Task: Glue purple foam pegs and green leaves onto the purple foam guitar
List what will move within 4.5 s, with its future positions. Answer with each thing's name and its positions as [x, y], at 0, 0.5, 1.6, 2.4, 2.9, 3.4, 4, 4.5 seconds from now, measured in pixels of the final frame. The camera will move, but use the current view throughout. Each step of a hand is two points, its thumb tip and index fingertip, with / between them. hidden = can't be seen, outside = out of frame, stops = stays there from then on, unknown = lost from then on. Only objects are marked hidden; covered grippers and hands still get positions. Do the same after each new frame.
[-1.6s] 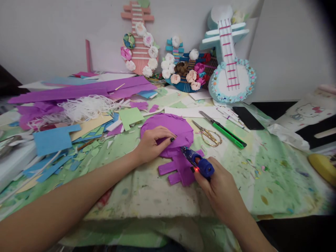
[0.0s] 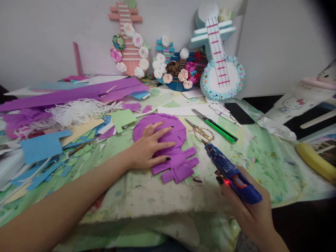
purple foam guitar: [164, 142] [164, 142] [164, 142] [169, 120] [157, 104] [158, 108] [163, 108] [165, 111]
blue hot glue gun: [232, 174] [245, 178] [254, 177] [284, 162] [284, 155] [284, 147] [284, 147] hidden
gold scissors: [200, 131] [200, 131] [200, 131] [200, 131] [200, 131] [209, 131] [227, 130] [222, 130]
left hand: [166, 158]/[176, 146] [164, 158]/[172, 149] [155, 160]/[176, 152] [150, 125]/[161, 118] [132, 99]/[136, 96] [136, 111]/[139, 102] [139, 113]/[141, 104] [143, 116]/[144, 108]
right hand: [222, 181]/[220, 175] [229, 187]/[228, 177] [235, 186]/[233, 178] [259, 166]/[264, 167] [239, 144]/[235, 139] unknown

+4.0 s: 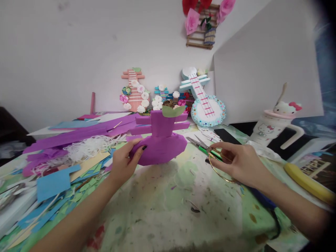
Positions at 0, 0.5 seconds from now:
gold scissors: [213, 157] [206, 158]
right hand: [210, 157]/[211, 153] [202, 160]/[205, 158]

